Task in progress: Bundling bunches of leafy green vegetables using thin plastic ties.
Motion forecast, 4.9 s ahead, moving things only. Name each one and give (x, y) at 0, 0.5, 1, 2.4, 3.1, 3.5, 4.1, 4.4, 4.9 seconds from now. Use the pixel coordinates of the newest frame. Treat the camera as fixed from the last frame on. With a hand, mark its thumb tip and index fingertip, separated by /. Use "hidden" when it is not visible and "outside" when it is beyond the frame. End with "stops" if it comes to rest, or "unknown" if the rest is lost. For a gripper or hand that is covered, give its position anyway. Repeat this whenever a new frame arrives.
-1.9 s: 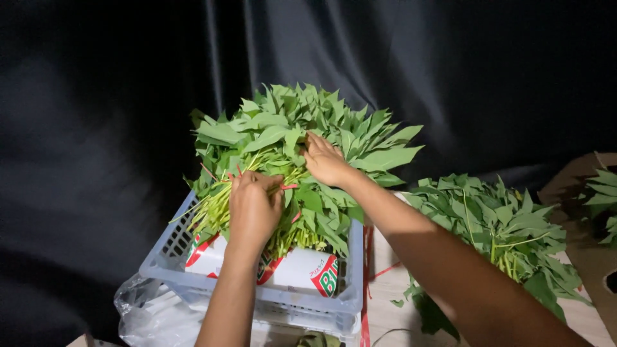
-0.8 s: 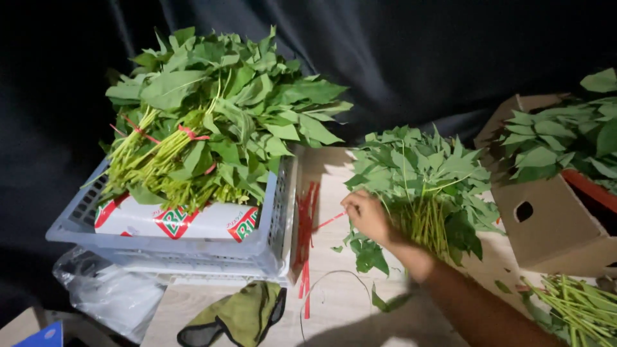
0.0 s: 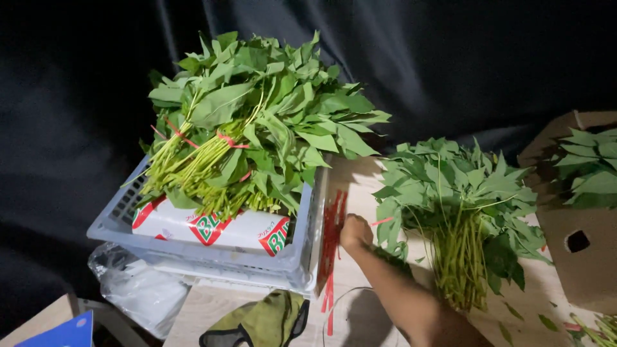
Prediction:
red plastic tie: hidden (346, 217) (408, 246) (466, 291) (416, 327) (428, 306) (454, 303) (461, 301) (456, 292)
red plastic tie: hidden (333, 300) (333, 278) hidden (374, 313) stops
thin curved pale strip: (355, 288) (355, 288) (355, 288) hidden (220, 292) (265, 322) stops
small dark leaf sprig: (393, 255) (393, 255) (393, 255) (393, 255) (393, 255) (393, 255) (409, 266) (437, 283) (437, 283)
right hand: (346, 225)/(347, 226) (351, 233)/(352, 233) (409, 252)/(408, 253) (465, 302)/(464, 307) (421, 332)/(424, 338) (431, 318)/(435, 324) (459, 318)/(463, 324) (461, 314)/(466, 319) (460, 305)/(463, 311)

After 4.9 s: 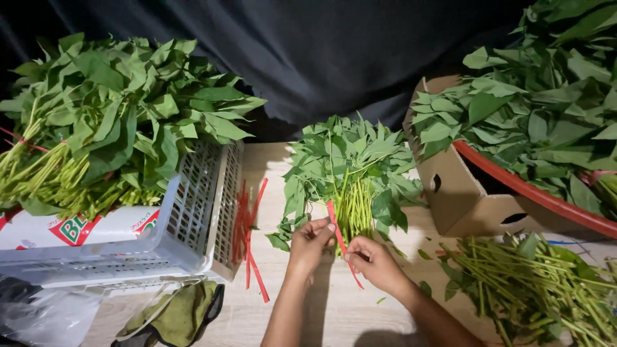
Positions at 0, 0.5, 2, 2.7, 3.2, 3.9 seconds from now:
red plastic tie: (341, 245) (350, 253) (355, 259) (353, 224) (361, 221) (365, 244)
thin split strip of red plastic tie: hidden hidden hidden (338, 226) (286, 241) hidden
left hand: (333, 227)/(330, 221) (356, 237)/(354, 233) (351, 234)/(352, 234) (331, 227)/(335, 228) (248, 237)/(248, 240) (273, 246)/(249, 232)
right hand: (348, 256)/(350, 260) (362, 229)/(359, 221) (361, 228)/(356, 227) (372, 204)/(368, 207) (430, 193)/(431, 196) (417, 215)/(412, 214)

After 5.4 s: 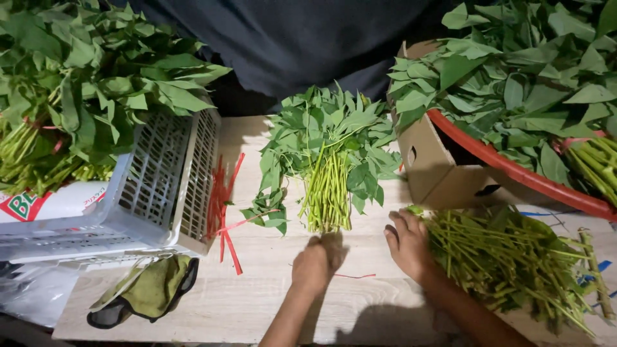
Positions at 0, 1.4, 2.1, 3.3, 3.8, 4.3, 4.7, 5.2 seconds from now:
thick green stalk: hidden (345, 164) (333, 174) (324, 164) (321, 186) (325, 179) (328, 176) (331, 163)
left hand: (344, 245)/(331, 260) (336, 205)/(336, 199) (315, 179)/(319, 166) (296, 149)/(295, 158) (317, 142)/(320, 147) (306, 132)/(319, 140) (312, 134)/(328, 135) (316, 133)/(320, 141)
right hand: (387, 231)/(390, 215) (341, 173)/(335, 174) (331, 186)/(332, 194) (339, 191)/(342, 191) (317, 193)/(317, 194) (326, 195)/(326, 191) (330, 192)/(326, 190) (351, 196)/(342, 197)

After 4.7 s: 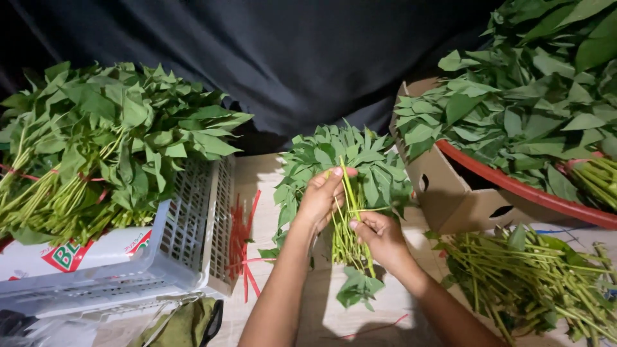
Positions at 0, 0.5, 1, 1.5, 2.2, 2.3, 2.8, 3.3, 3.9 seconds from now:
thick green stalk: (355, 207) (360, 195) (384, 197) (366, 185) (390, 210) (392, 208) (419, 179) hidden hidden
handful of leafy green shoots: hidden hidden hidden hidden hidden hidden (355, 235) (350, 234) (357, 214)
left hand: (340, 169)/(354, 169) (344, 168)/(348, 176) (375, 168)/(371, 174) (367, 177)/(367, 189) (395, 176)/(395, 179) (389, 173)/(388, 177) (337, 156)/(346, 172) (314, 154)/(328, 169) (324, 136)/(344, 146)
right hand: (356, 223)/(352, 221) (379, 225)/(369, 227) (380, 164)/(378, 159) (366, 179)/(371, 178) (391, 157)/(390, 157) (392, 156)/(391, 157) (424, 186)/(417, 179) (449, 238)/(449, 235) (369, 200)/(360, 166)

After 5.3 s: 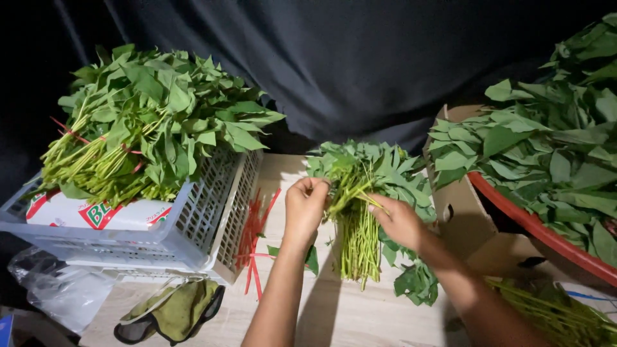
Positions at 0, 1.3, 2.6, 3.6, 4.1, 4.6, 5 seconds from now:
handful of leafy green shoots: (352, 193) (370, 188) (387, 218) (394, 229) (384, 225) (447, 210) (446, 231)
left hand: (327, 187)/(331, 194) (330, 171)/(318, 156) (350, 161)/(353, 154) (353, 157)/(347, 153) (353, 175)/(347, 168) (298, 251)/(297, 259) (306, 233)/(302, 231)
right hand: (372, 211)/(365, 202) (373, 167)/(365, 159) (368, 174)/(361, 171) (372, 181)/(367, 177) (391, 166)/(382, 169) (478, 141)/(464, 152) (478, 159)/(468, 163)

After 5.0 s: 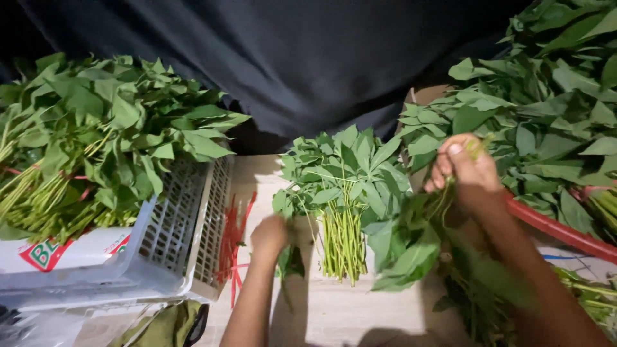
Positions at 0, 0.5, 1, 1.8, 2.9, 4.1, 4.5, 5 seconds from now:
handful of leafy green shoots: (429, 222) (431, 237) (419, 236) (398, 224) (401, 246) (381, 253) (383, 258) (385, 265)
left hand: (290, 237)/(285, 236) (327, 184)/(325, 195) (337, 174)/(334, 190) (374, 166)/(376, 161) (384, 184)/(386, 150) (330, 239)/(330, 239) (323, 249)/(319, 242) (312, 236)/(305, 219)
right hand: (452, 146)/(443, 150) (420, 166)/(399, 192) (413, 158)/(396, 178) (402, 174)/(390, 158) (373, 180)/(368, 190) (343, 234)/(335, 226) (346, 236)/(335, 231) (344, 239)/(342, 238)

